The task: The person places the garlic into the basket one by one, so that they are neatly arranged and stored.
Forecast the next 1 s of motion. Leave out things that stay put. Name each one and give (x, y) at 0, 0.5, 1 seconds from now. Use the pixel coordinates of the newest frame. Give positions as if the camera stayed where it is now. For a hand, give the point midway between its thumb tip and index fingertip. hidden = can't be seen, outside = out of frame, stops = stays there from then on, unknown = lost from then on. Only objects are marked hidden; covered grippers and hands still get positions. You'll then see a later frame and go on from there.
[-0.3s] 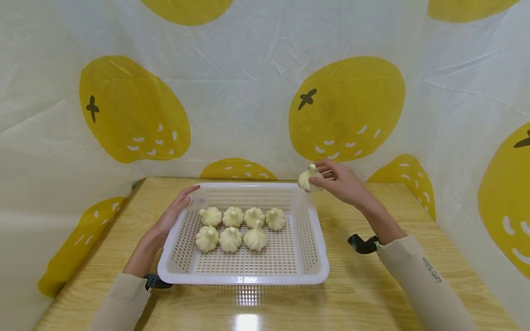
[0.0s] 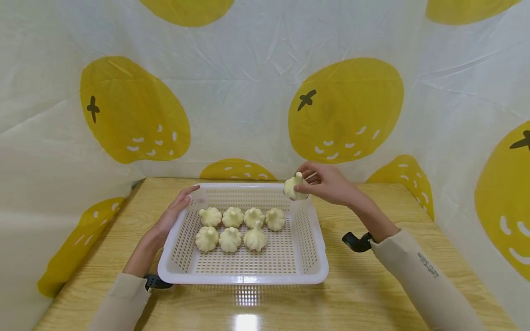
white garlic bulb: (296, 188) (284, 214) (279, 233)
right hand: (301, 185) (289, 211) (286, 226)

